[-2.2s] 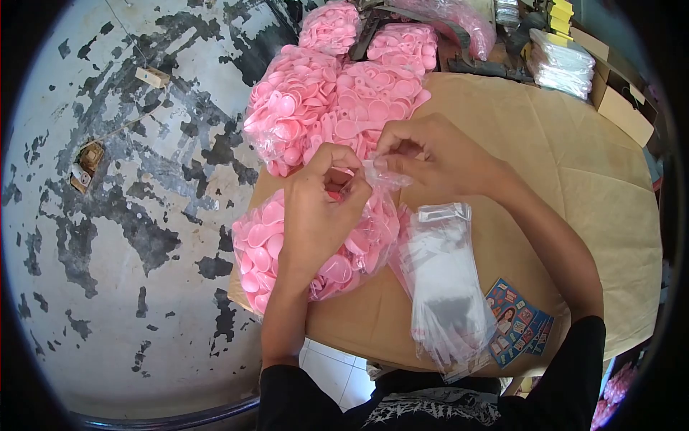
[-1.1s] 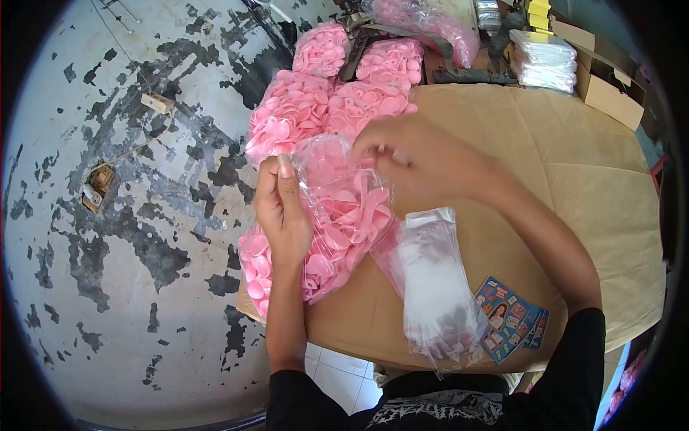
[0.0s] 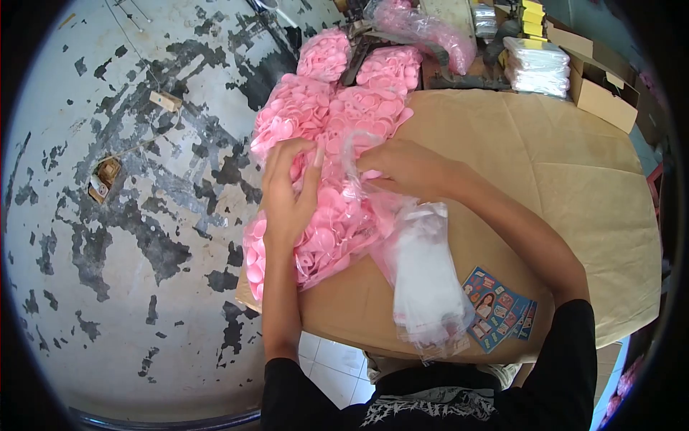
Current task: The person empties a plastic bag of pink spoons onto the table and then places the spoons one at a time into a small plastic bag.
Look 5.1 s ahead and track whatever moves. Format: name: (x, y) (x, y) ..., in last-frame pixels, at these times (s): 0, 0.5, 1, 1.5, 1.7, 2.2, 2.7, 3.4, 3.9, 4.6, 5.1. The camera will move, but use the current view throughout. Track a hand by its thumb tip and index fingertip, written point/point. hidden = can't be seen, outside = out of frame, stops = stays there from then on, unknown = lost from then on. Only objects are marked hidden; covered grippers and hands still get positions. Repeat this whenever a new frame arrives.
clear plastic bag of pink spoons: (325, 226) (357, 212) (336, 221) stops
pink plastic spoon: hidden (471, 151) (488, 145) (488, 145) (488, 145) (488, 145) (488, 145) (488, 145) hidden hidden hidden
handful of pink spoons: hidden hidden hidden hidden hidden hidden hidden hidden (420, 140) (452, 133) (452, 133)
left hand: (317, 158)/(311, 147) (377, 203)/(379, 191) (329, 168)/(328, 154) (332, 166)/(331, 163) stops
right hand: (369, 188)/(361, 178) (448, 121)/(461, 134) (423, 189)/(411, 183) (414, 182)/(412, 175) (415, 187)/(422, 177) (417, 178)/(402, 169) (408, 170)/(402, 168) (402, 205)/(393, 191) (434, 149)/(428, 149) (396, 205)/(380, 193) (408, 152)/(397, 146)

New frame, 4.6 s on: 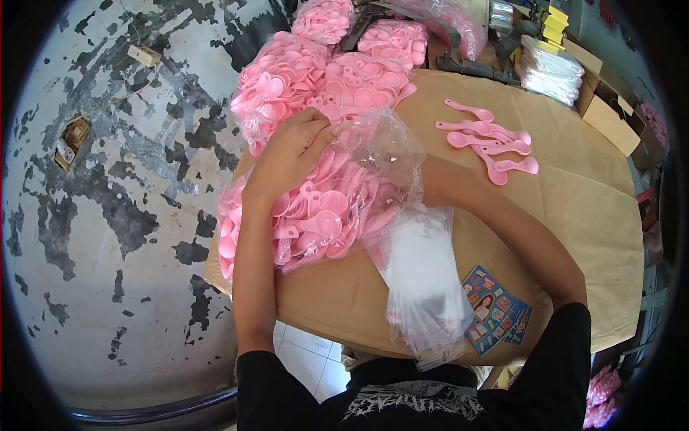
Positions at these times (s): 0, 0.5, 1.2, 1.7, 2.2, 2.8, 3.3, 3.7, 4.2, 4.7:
handful of pink spoons: hidden (404, 145) (497, 130) hidden hidden hidden hidden hidden hidden hidden
handful of pink spoons: hidden hidden hidden (410, 156) (454, 130) hidden hidden hidden hidden hidden
handful of pink spoons: hidden hidden hidden hidden hidden hidden (436, 118) (464, 80) (487, 98) hidden
right hand: (393, 187)/(376, 171) (426, 131)/(411, 122) (407, 178)/(393, 164) (413, 162)/(395, 144) (468, 126)/(470, 115) (410, 167)/(394, 154) (455, 102)/(447, 99) (483, 57)/(477, 55) (469, 71)/(474, 69) (405, 172)/(392, 161)

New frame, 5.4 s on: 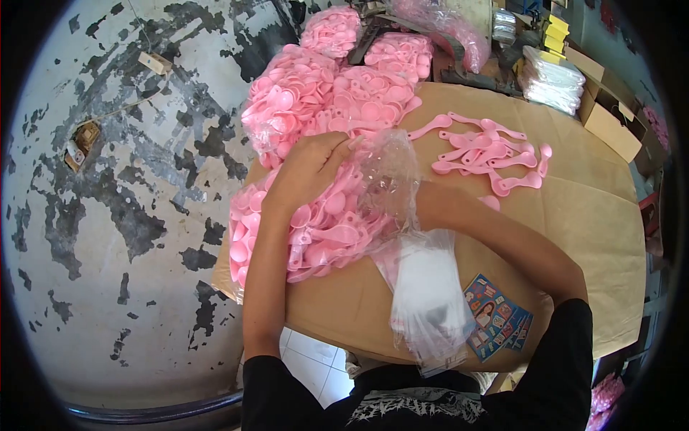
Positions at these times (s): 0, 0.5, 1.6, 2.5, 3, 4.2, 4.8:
clear plastic bag of pink spoons: (328, 212) (324, 212) (322, 213) (309, 217) (319, 214) (317, 207) (315, 209)
handful of pink spoons: hidden hidden hidden (377, 213) (472, 157) hidden hidden
left hand: (349, 144)/(338, 153) (348, 144)/(339, 152) (348, 139)/(336, 150) (335, 137)/(330, 144) (327, 127)/(325, 142) stops
right hand: (388, 212)/(373, 198) (448, 149)/(434, 136) (458, 163)/(439, 138) (389, 214)/(370, 204) (481, 141)/(467, 124) (498, 123)/(479, 107) (423, 172)/(410, 160)

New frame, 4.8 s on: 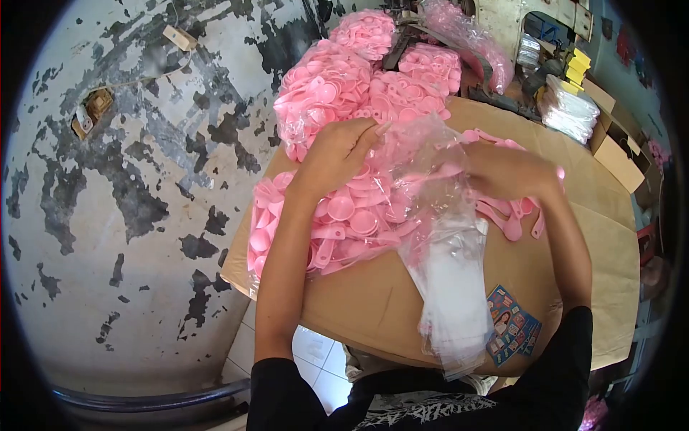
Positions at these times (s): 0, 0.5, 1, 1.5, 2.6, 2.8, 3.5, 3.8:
right hand: (465, 182)/(452, 169) (449, 200)/(435, 181) (404, 190)/(392, 175) (477, 105)/(467, 115) (453, 201)/(441, 189) (415, 209)/(406, 198) (477, 144)/(469, 135) (482, 164)/(473, 154)

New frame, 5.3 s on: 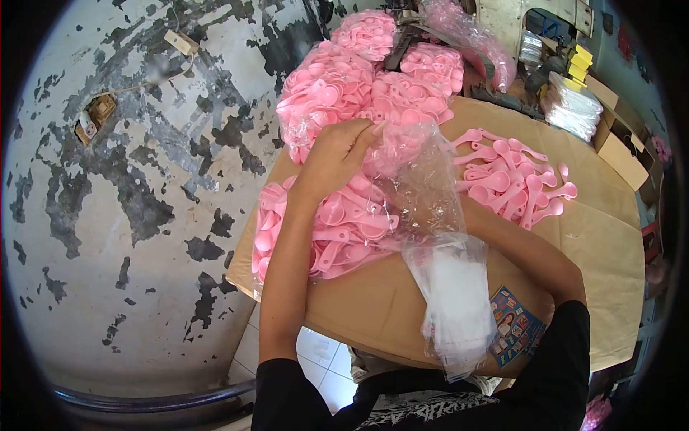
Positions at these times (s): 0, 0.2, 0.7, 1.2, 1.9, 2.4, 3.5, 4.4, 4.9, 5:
right hand: (405, 216)/(395, 199) (428, 203)/(423, 182) (454, 202)/(434, 189) (399, 201)/(381, 182) (499, 178)/(481, 158) (476, 202)/(451, 181) (432, 213)/(411, 196) (531, 145)/(527, 121) (400, 207)/(387, 184) (403, 196)/(391, 178)

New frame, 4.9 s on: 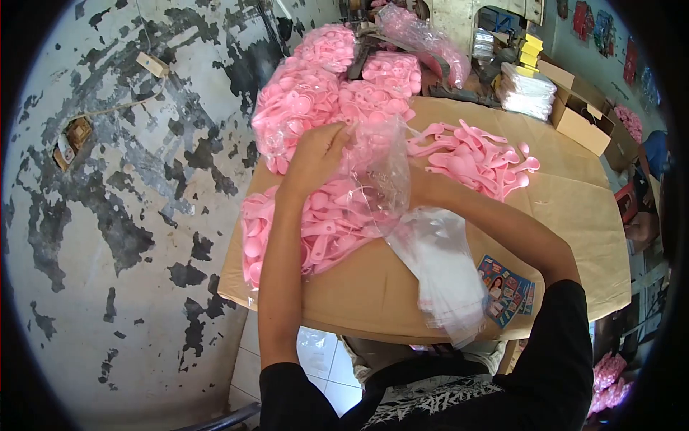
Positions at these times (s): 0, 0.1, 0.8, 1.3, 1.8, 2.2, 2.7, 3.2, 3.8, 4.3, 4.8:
handful of pink spoons: hidden hidden hidden hidden hidden hidden (476, 126) (495, 115) hidden hidden hidden
left hand: (350, 128)/(346, 141) (347, 125)/(345, 141) (350, 129)/(345, 143) (347, 126)/(341, 141) (348, 127)/(343, 141) (345, 125)/(341, 140) (345, 126)/(341, 139) (343, 124)/(340, 140) (342, 124)/(337, 140) (346, 122)/(345, 140) (336, 119)/(338, 137)
right hand: (378, 199)/(363, 180) (379, 187)/(367, 173) (379, 206)/(360, 185) (434, 174)/(423, 160) (435, 183)/(422, 171) (390, 186)/(374, 171) (491, 142)/(489, 135) (502, 131)/(494, 122) (502, 127)/(492, 105) (364, 203)/(349, 187) (437, 132)/(416, 112)

